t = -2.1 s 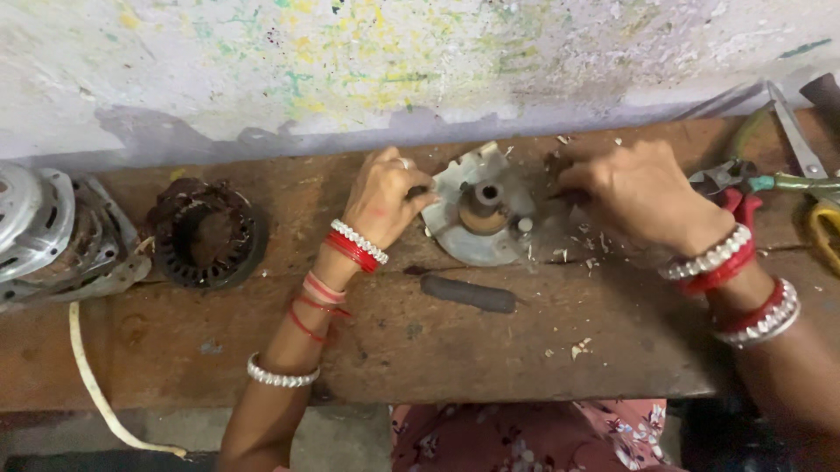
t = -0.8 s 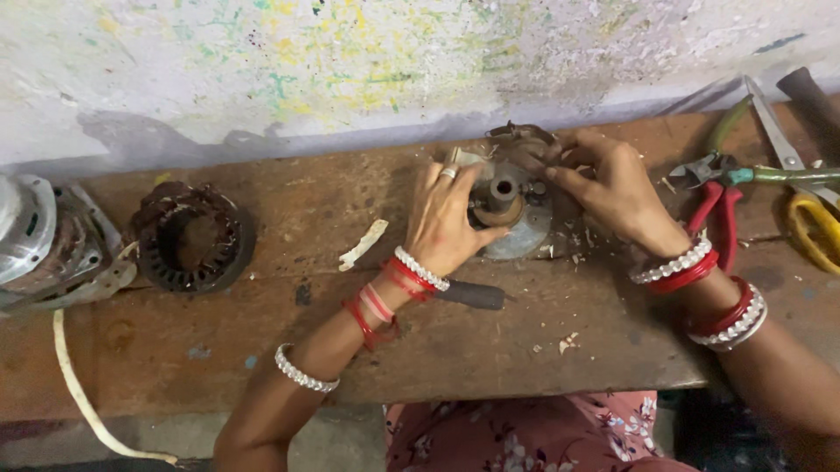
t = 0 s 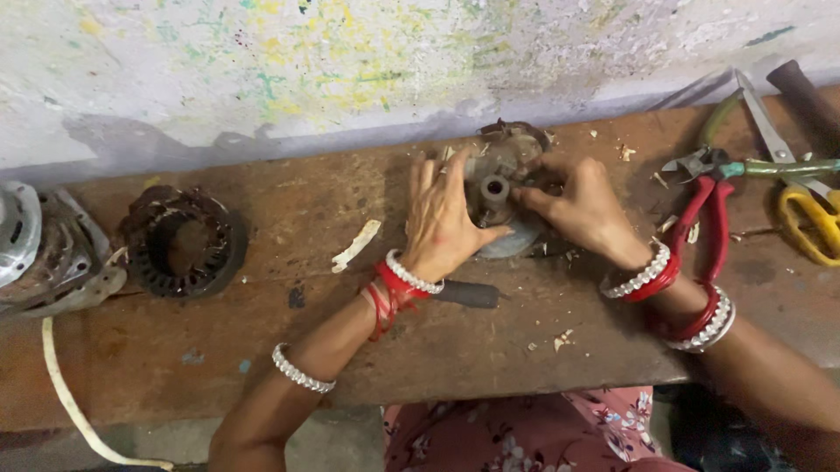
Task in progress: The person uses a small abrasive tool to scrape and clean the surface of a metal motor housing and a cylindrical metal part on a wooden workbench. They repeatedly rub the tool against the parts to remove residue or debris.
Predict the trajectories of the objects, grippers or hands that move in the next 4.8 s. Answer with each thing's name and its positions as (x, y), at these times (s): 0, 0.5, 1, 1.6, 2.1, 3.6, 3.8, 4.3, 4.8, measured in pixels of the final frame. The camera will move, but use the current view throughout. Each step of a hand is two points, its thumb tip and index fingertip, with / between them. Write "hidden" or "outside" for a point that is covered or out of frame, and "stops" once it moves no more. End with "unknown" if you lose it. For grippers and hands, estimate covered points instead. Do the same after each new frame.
small folded sandpaper strip: (522, 182) (531, 189) (527, 182) (531, 187) (523, 182) (522, 191) stops

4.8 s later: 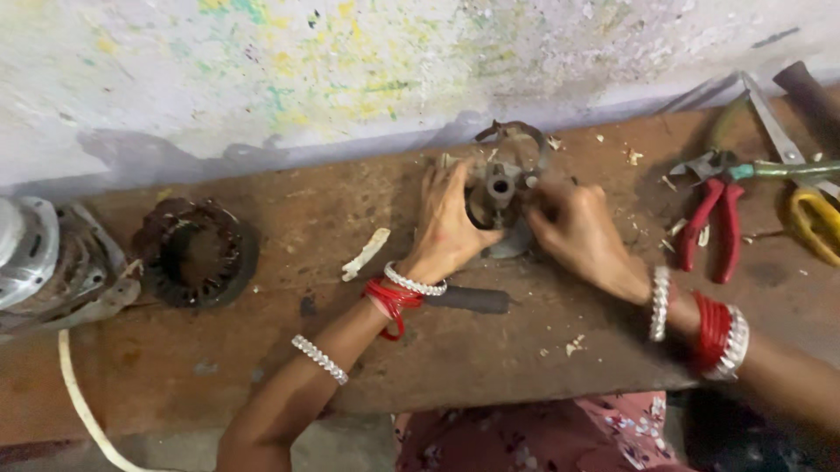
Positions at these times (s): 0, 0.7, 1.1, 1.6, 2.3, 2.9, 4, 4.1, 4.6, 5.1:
small folded sandpaper strip: (532, 201) (536, 199) (532, 189) (541, 202) (526, 163) (535, 150) (538, 172) (533, 186) (526, 203) (523, 188)
right hand: (535, 208)/(530, 197) (535, 209)/(529, 197) (529, 198)/(521, 185) (538, 210)/(532, 197) (547, 174)/(535, 162) (561, 154)/(535, 160) (556, 189)/(534, 162) (547, 205)/(530, 179) (559, 244)/(521, 194) (545, 227)/(514, 180)

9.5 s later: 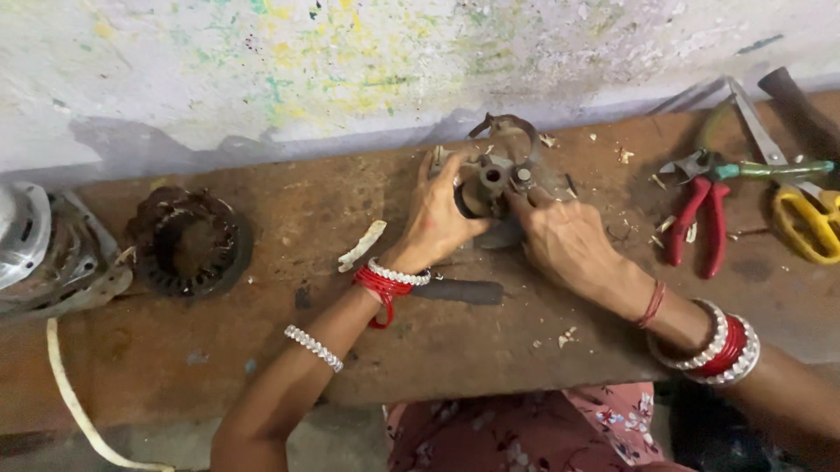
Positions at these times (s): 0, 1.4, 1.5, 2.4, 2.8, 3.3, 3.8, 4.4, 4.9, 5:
left hand: (492, 220)/(474, 152) (501, 226)/(476, 146) (501, 223)/(474, 146) (498, 222)/(468, 149) (500, 228)/(477, 143) (501, 224)/(471, 135) (499, 225)/(474, 137) stops
right hand: (539, 234)/(513, 182) (524, 200)/(507, 179) (526, 203)/(514, 192) (530, 209)/(509, 186) (527, 195)/(513, 175) (533, 197)/(518, 171) (548, 219)/(514, 180) (536, 212)/(512, 185) (524, 201)/(510, 197) (526, 206)/(506, 195)

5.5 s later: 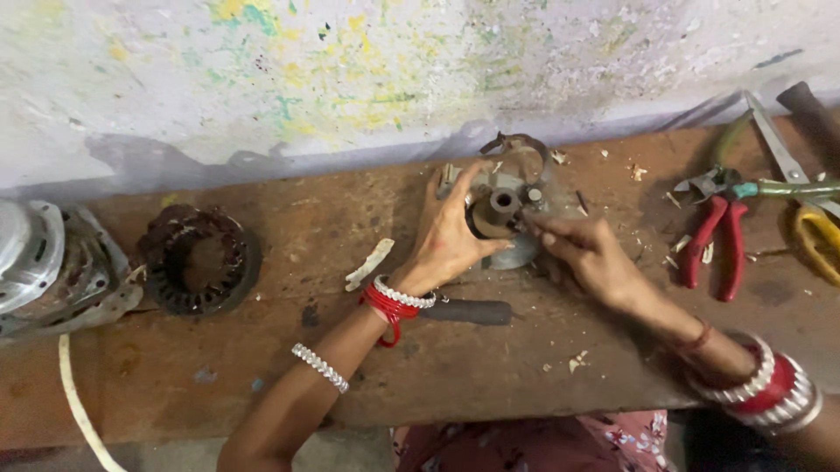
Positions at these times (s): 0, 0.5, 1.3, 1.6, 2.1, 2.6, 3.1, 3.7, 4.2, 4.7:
cylindrical metal hub: (497, 211) (497, 209) (499, 210) (492, 211) (493, 211) (492, 212) (494, 214) (486, 209) (488, 202) (483, 198)
small folded sandpaper strip: (526, 223) (570, 192) (565, 194) (564, 195) (535, 210) (524, 204) (527, 216) (581, 178) (563, 193) (558, 196)
left hand: (509, 247)/(486, 162) (506, 245)/(483, 160) (509, 246)/(482, 152) (505, 245)/(481, 153) (512, 242)/(472, 151) (511, 247)/(477, 149) (512, 249)/(492, 160) (499, 216)/(495, 179) (475, 193)/(469, 177) (467, 201)/(472, 168)
right hand: (540, 230)/(519, 210) (580, 206)/(581, 225) (582, 211)/(562, 188) (580, 211)/(560, 188) (550, 224)/(533, 202) (535, 221)/(514, 195) (548, 237)/(518, 200) (587, 200)/(590, 149) (575, 215)/(563, 180) (570, 214)/(558, 185)

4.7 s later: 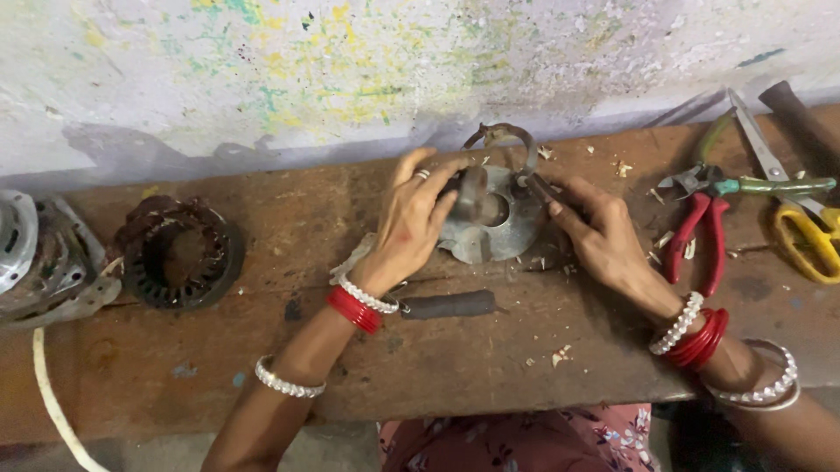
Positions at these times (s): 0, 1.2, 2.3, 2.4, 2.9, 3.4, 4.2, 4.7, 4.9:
grey metal housing plate with curved arm: (491, 214) (491, 214) (503, 212) (512, 205) (627, 193) stops
cylindrical metal hub: (467, 191) (486, 201) (468, 187) (448, 182) (465, 206) (458, 201) (461, 211) (464, 215) (471, 211)
small folded sandpaper strip: (542, 190) (517, 177) (541, 130) (555, 118) (674, 88) (488, 176) (470, 195) (471, 195) (474, 178)
left hand: (451, 194)/(456, 161) (503, 229)/(484, 168) (493, 216)/(460, 154) (475, 205)/(441, 149) (480, 234)/(462, 177) (479, 229)/(462, 173) (483, 239)/(474, 184) (486, 244)/(481, 190) (490, 243)/(480, 194)
right hand: (553, 208)/(542, 179) (531, 188)/(522, 162) (524, 165)/(541, 133) (539, 149)/(555, 125) (651, 122)/(678, 92) (497, 183)/(494, 172) (480, 199)/(493, 184) (473, 190)/(487, 183) (482, 186)/(502, 178)

